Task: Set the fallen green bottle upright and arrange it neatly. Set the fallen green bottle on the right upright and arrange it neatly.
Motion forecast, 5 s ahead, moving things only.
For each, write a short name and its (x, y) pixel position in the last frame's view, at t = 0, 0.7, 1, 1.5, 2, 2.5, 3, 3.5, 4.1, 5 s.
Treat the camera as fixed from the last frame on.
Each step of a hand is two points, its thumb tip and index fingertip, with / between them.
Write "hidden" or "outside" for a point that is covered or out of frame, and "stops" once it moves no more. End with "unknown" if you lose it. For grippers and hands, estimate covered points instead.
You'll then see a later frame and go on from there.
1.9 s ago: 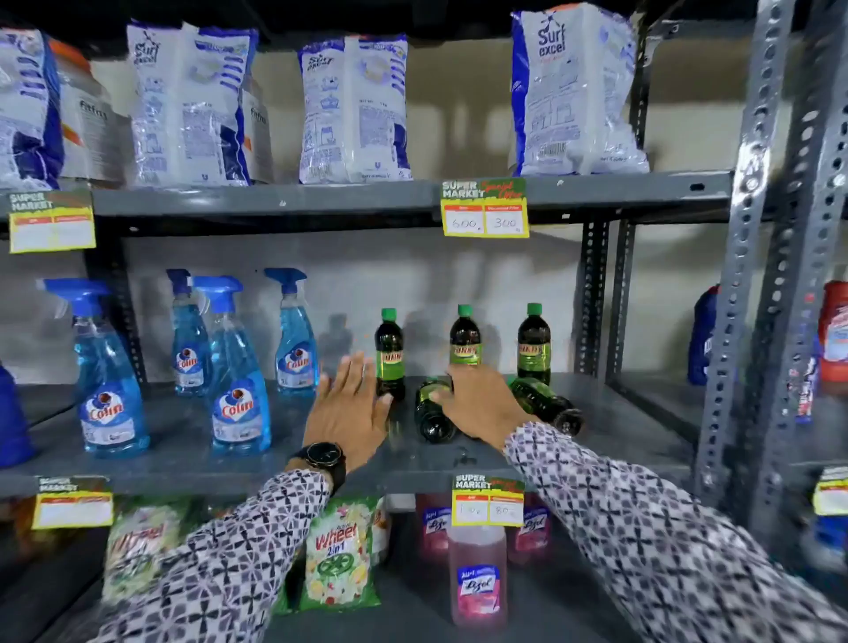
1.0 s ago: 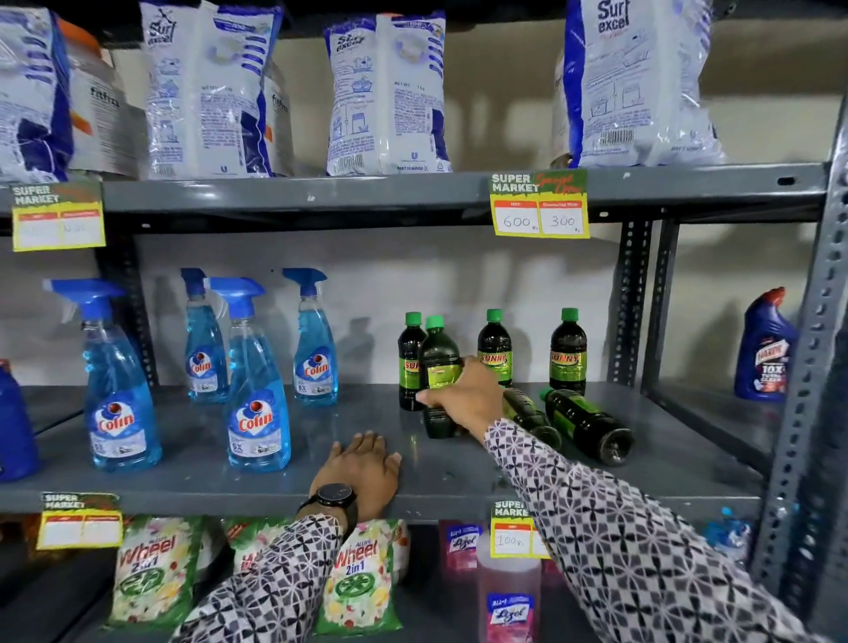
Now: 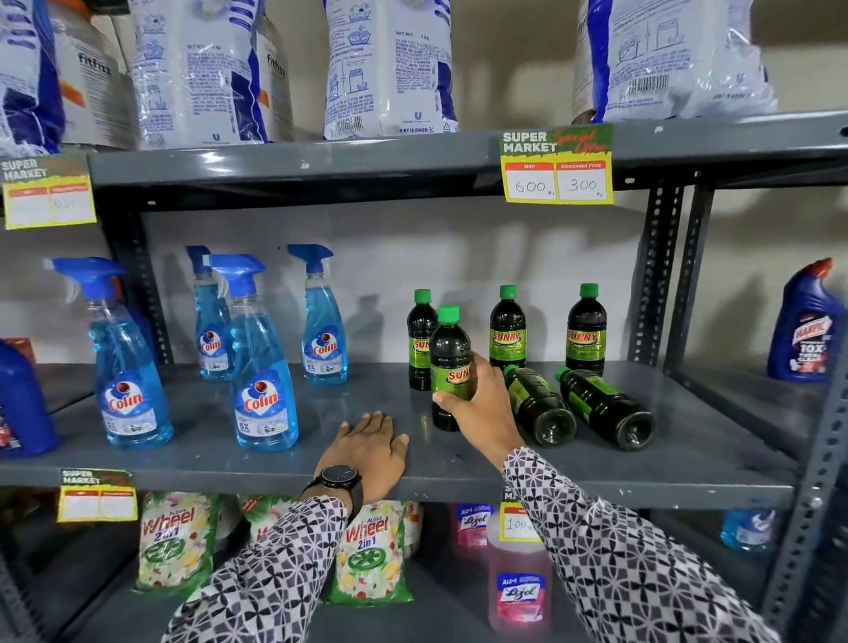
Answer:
dark green Sunny bottle: (450, 370) (447, 368) (443, 383) (440, 397) stops
dark green Sunny bottle: (538, 406) (538, 406) (538, 406) (538, 406) (529, 406) (520, 405) (505, 360) (503, 370) (511, 369) (508, 378)
right hand: (435, 398)/(458, 354) (423, 410)/(458, 358) (420, 431)/(452, 387) (419, 455)/(450, 402) (498, 388)/(508, 370) (503, 386)/(529, 388) (492, 374)/(519, 355) (489, 396)/(520, 360) (496, 405)/(516, 357) (490, 426)/(516, 382)

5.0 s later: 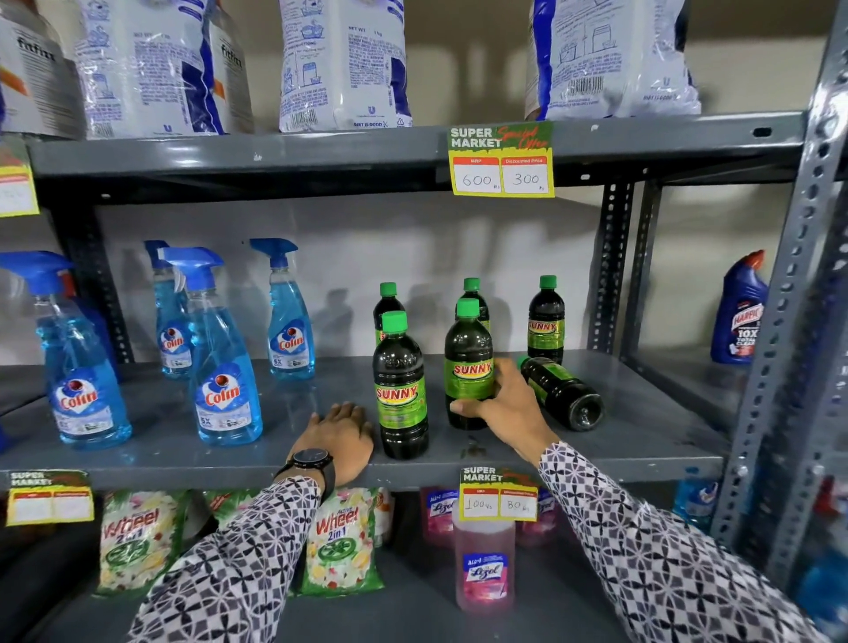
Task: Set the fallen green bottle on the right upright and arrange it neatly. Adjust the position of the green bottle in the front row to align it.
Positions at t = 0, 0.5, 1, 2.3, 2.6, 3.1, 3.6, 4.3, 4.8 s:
dark green Sunny bottle: (469, 366) (475, 388) stops
dark green Sunny bottle: (559, 391) (559, 391) (559, 391) (535, 355) (538, 355) (540, 354) (564, 383) stops
left hand: (366, 422)/(361, 410) (365, 423)/(362, 413) (366, 424)/(364, 414) (369, 422)/(367, 411) (370, 422)/(367, 409) (370, 422)/(365, 404) (368, 422)/(364, 405) (365, 420)/(368, 420) (373, 420)/(367, 383)
right hand: (451, 412)/(477, 370) (461, 440)/(484, 391) (577, 346)/(581, 344) (534, 379)/(549, 341) (514, 384)/(546, 340) (515, 390)/(548, 353) (541, 432)/(572, 385) (548, 428)/(593, 375) (431, 449)/(440, 399)

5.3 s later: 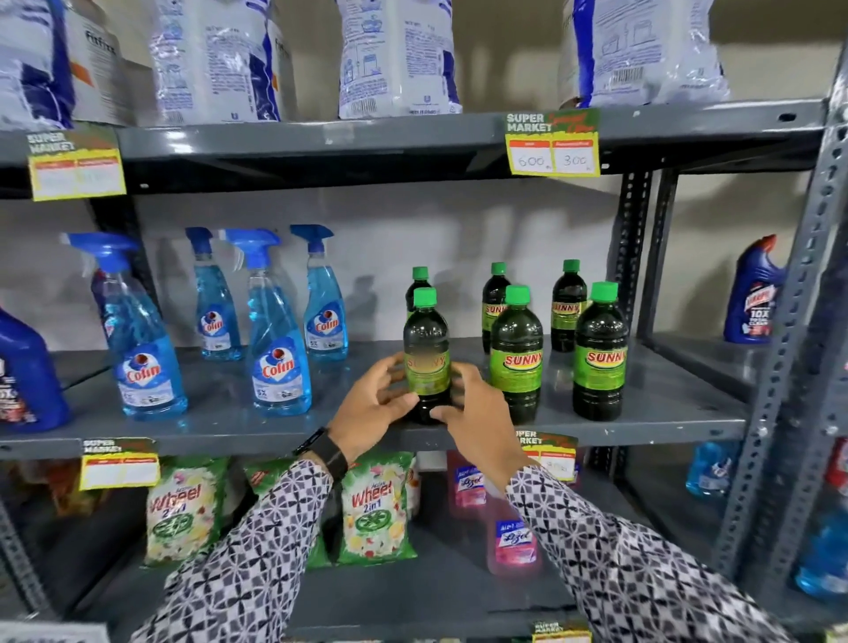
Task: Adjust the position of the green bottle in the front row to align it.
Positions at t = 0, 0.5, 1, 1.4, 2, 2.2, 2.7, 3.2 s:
dark green Sunny bottle: (515, 357) (515, 357) (515, 357) (537, 357) stops
dark green Sunny bottle: (600, 354) (600, 354) (600, 354) (600, 354) (600, 354) (600, 354) (642, 349) (644, 350)
left hand: (415, 403)/(406, 360) (403, 402)/(389, 357) (501, 390)/(485, 350) (527, 395)/(511, 354) (568, 399)/(566, 374) (597, 392)/(571, 363) (638, 390)/(618, 352) (643, 393)/(618, 352)
right hand: (431, 414)/(447, 367) (443, 416)/(452, 369) (527, 403)/(535, 360) (548, 410)/(560, 353) (636, 398)/(645, 363) (622, 401)/(624, 356) (657, 397)/(655, 352) (657, 400)/(656, 350)

